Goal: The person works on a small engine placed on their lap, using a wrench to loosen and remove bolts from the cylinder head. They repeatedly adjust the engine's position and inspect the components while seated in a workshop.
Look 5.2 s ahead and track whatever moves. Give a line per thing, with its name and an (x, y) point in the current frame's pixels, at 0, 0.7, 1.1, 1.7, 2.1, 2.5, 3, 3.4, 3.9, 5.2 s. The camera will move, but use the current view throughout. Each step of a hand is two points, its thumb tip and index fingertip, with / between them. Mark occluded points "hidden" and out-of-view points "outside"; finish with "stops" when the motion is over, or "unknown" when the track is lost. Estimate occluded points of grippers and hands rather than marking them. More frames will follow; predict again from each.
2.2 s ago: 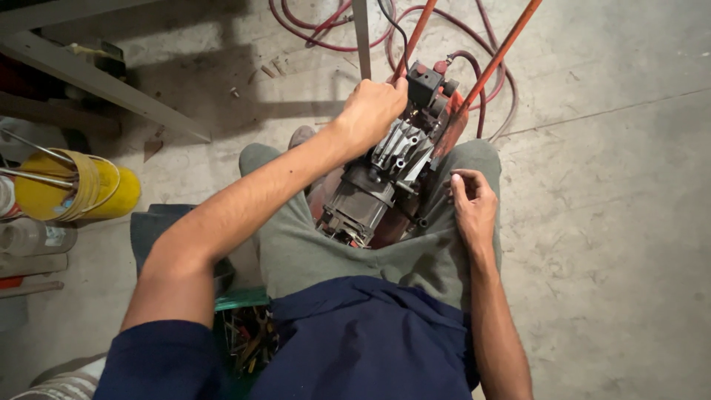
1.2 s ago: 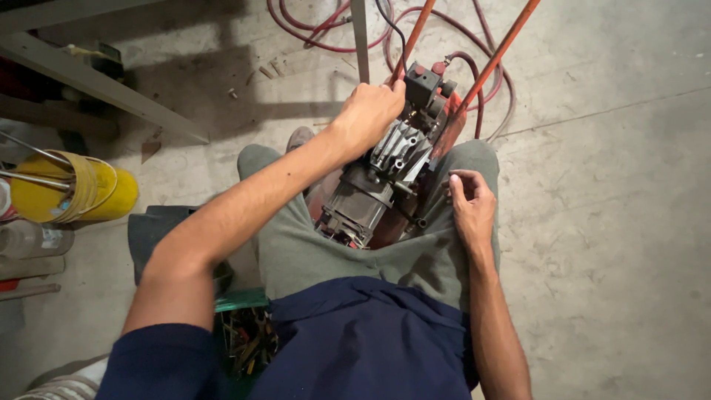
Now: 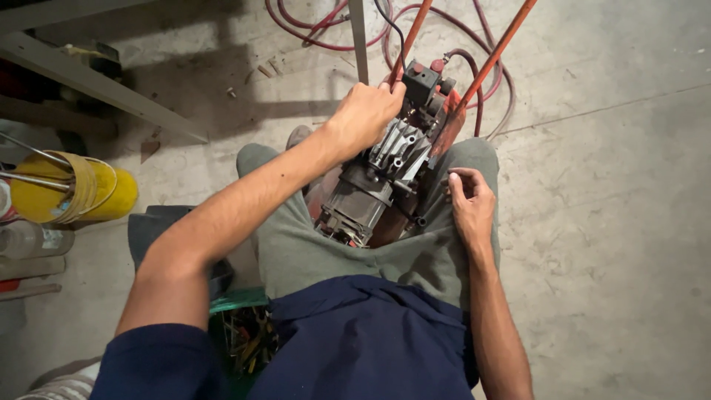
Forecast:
left hand: (379, 116)/(393, 85) (378, 114)/(393, 83) (380, 117)/(391, 90) (380, 113)/(395, 91) (380, 113)/(394, 92) (379, 118)/(389, 94) (381, 113)/(388, 89) (368, 103)/(363, 99) (384, 109)/(367, 100) (374, 98)/(372, 98)

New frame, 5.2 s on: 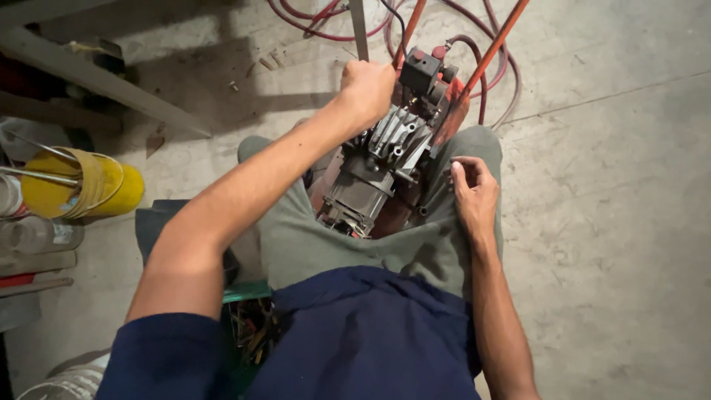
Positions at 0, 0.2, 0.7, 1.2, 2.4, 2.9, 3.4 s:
left hand: (372, 90)/(370, 91) (390, 87)/(377, 84) (373, 101)/(367, 100) (388, 105)/(376, 98) (391, 105)/(372, 98) (383, 77)/(377, 80) (376, 92)/(354, 78)

